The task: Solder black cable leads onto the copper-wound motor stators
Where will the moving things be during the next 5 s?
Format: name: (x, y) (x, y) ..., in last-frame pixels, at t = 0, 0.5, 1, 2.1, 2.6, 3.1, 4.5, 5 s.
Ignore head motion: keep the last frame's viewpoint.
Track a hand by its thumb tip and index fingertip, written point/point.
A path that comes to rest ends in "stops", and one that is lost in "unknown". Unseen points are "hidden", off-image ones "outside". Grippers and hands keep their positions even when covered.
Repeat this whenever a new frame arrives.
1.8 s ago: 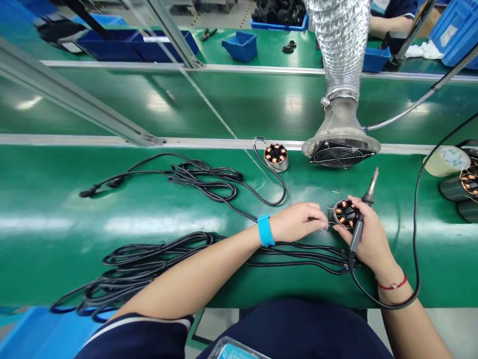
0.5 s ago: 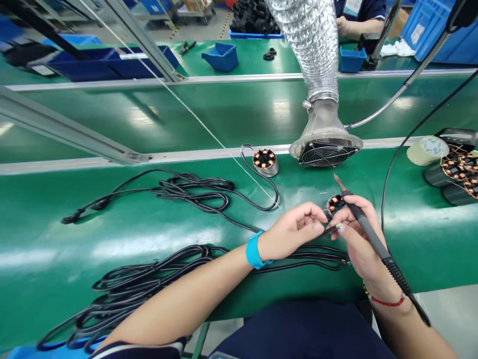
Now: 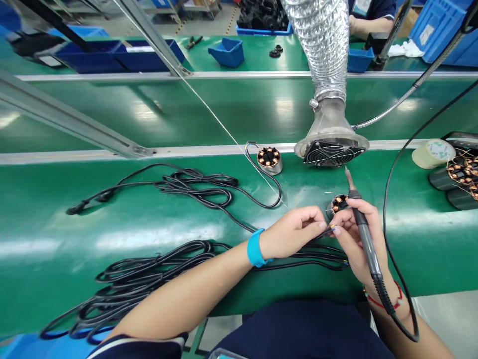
soldering iron: (361, 221) (358, 221) (371, 241) (362, 238) (361, 228) (355, 215) (371, 265) (370, 265)
thin silver solder wire: (224, 128) (240, 127) (246, 119) (246, 132) (246, 129) (236, 129) (245, 139) (244, 140)
left hand: (337, 226)/(322, 234) (323, 217)/(321, 220) (316, 197)/(319, 202) (316, 194)/(319, 199) (316, 193)/(320, 198) (319, 200)/(319, 207) (314, 210)/(315, 216) (314, 209)/(315, 216)
right hand: (335, 228)/(347, 205) (334, 221)/(346, 199) (359, 238)/(361, 224) (349, 237)/(352, 223) (346, 231)/(357, 211) (335, 210)/(342, 187) (352, 256)/(355, 248) (352, 256)/(355, 247)

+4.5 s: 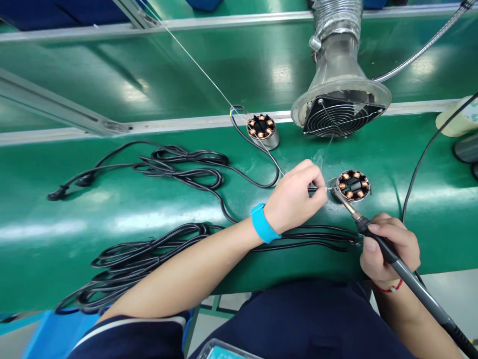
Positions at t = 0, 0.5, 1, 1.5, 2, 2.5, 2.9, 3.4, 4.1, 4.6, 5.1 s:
soldering iron: (385, 249) (384, 249) (380, 225) (380, 234) (363, 207) (369, 205) (364, 205) (366, 202) (369, 196) (387, 251) (383, 256)
black power cable: (187, 174) (187, 174) (185, 174) (182, 174) (176, 173) (171, 174) (177, 173) (177, 172) (183, 173) (191, 174) (193, 175)
thin silver solder wire: (220, 93) (221, 95) (219, 92) (216, 90) (206, 91) (208, 87) (215, 89) (223, 80) (218, 91) (226, 101) (230, 105)
left hand: (317, 188)/(318, 195) (317, 187)/(318, 194) (317, 189)/(319, 195) (318, 186)/(320, 193) (324, 190)/(325, 197) (326, 191)/(329, 201) (327, 190)/(331, 199) (323, 191)/(327, 200) (313, 187)/(320, 194) (318, 190)/(325, 198) (318, 189)/(325, 198)
right hand: (361, 238)/(366, 230) (361, 238)/(367, 230) (356, 221)/(370, 202) (359, 229)/(372, 208) (341, 198)/(348, 172) (344, 197)/(356, 169) (341, 201)/(351, 173) (342, 196)/(351, 168) (341, 195)/(356, 166) (365, 239)/(373, 226) (360, 247)/(364, 236)

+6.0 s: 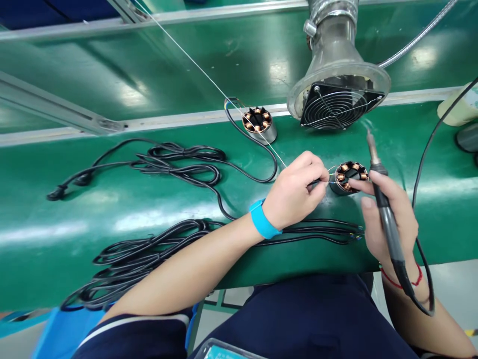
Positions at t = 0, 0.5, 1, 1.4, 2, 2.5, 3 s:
soldering iron: (384, 204) (368, 180) (365, 182) (373, 179) (361, 185) stops
copper-wound motor stator: (350, 178) (344, 178) (341, 184) (345, 183) (341, 181) stops
thin silver solder wire: (220, 91) (173, 83) (173, 83) (173, 83) (173, 83) (173, 83) (227, 78)
left hand: (318, 180)/(326, 189) (321, 186)/(320, 181) (330, 184)/(320, 186) (329, 178)/(317, 188) (329, 177)/(322, 185) (329, 176)/(326, 182) (322, 181)/(324, 186)
right hand: (358, 204)/(370, 173) (347, 178)/(346, 151) (345, 179)/(345, 154) (347, 183)/(356, 154) (341, 184)/(342, 158) (342, 186)/(346, 158) (339, 186)/(342, 159)

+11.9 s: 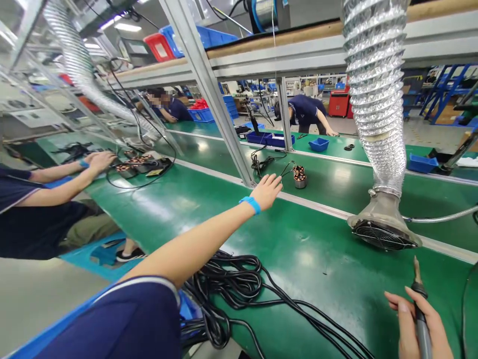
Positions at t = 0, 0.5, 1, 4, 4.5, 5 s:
soldering iron: (420, 314) (410, 327) (425, 336) hidden outside (388, 316)
copper-wound motor stator: hidden hidden hidden hidden outside (371, 299)
bunch of black power cables: (228, 279) (228, 279) (228, 279) (269, 233) (267, 232) (264, 232)
thin silver solder wire: (278, 90) (278, 90) (301, 192) (311, 192) stops
left hand: (275, 196)/(282, 188) (303, 265)/(294, 271) (370, 345)/(365, 357) (310, 296)/(312, 300) (332, 306)/(328, 309) (339, 267)/(339, 278)
right hand: (397, 303)/(402, 291) (386, 308)/(390, 292) (392, 325)/(413, 309) unknown

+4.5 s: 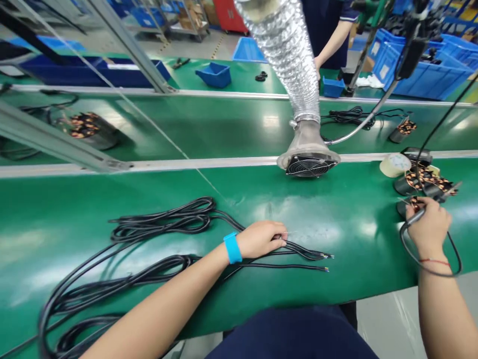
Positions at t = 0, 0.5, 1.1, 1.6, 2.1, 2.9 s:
soldering iron: (420, 211) (324, 225) (329, 216) (330, 217) (328, 218) (350, 232)
copper-wound motor stator: (409, 207) (312, 220) (315, 220) (316, 221) (315, 220) (318, 217)
left hand: (284, 244)/(281, 247) (280, 212)/(284, 219) (303, 203)/(304, 215) (308, 212)/(305, 222) (310, 235)/(307, 248) (296, 239)/(295, 243)
right hand: (404, 204)/(415, 200) (314, 232)/(307, 224) (305, 233)/(314, 206) (307, 231)/(314, 206) (310, 233)/(314, 207) (328, 234)/(335, 214)

